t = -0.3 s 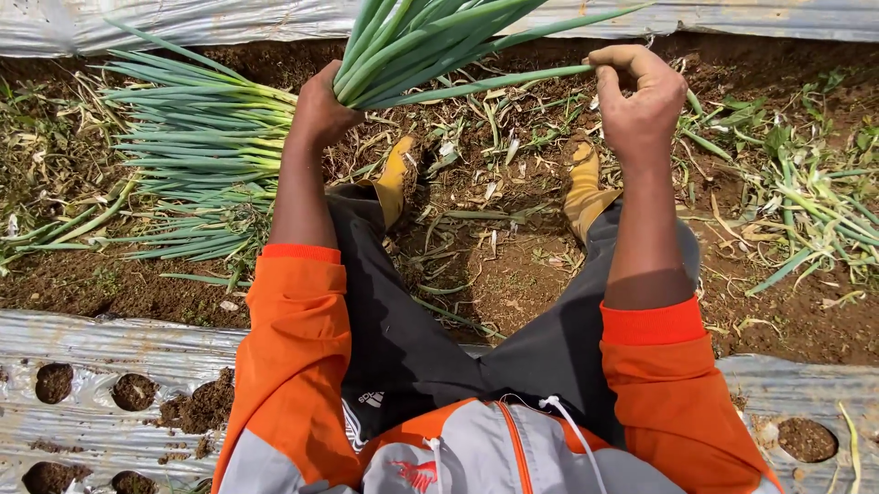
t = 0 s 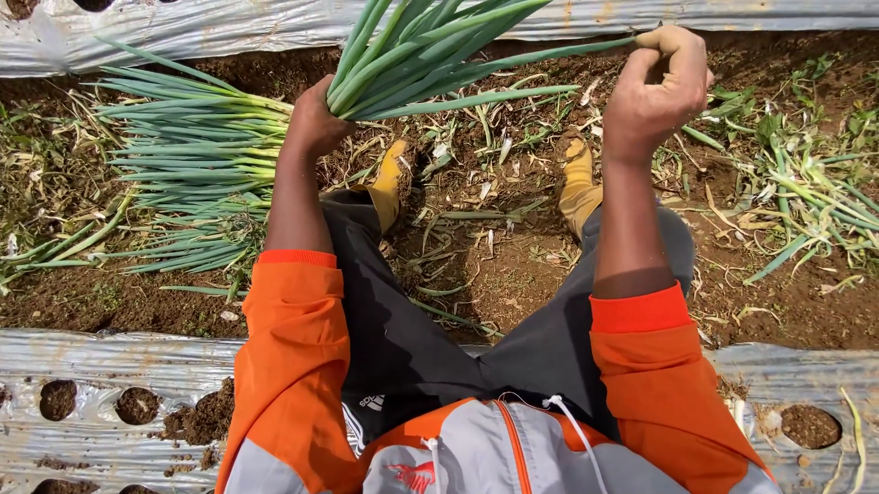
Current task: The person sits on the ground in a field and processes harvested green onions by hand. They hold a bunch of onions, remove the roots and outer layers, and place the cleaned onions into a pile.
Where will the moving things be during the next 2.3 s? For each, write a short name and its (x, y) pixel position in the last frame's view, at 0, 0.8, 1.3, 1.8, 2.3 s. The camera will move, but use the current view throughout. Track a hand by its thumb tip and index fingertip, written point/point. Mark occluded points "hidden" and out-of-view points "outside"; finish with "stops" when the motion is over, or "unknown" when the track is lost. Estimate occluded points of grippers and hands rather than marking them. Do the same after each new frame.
bunch of green onions: (405, 62) (431, 72) (430, 72) (430, 85) (438, 97)
right hand: (657, 52)/(641, 47) (578, 62)/(577, 49) (576, 64)/(570, 57) (658, 43)/(647, 37) (622, 50)/(648, 7)

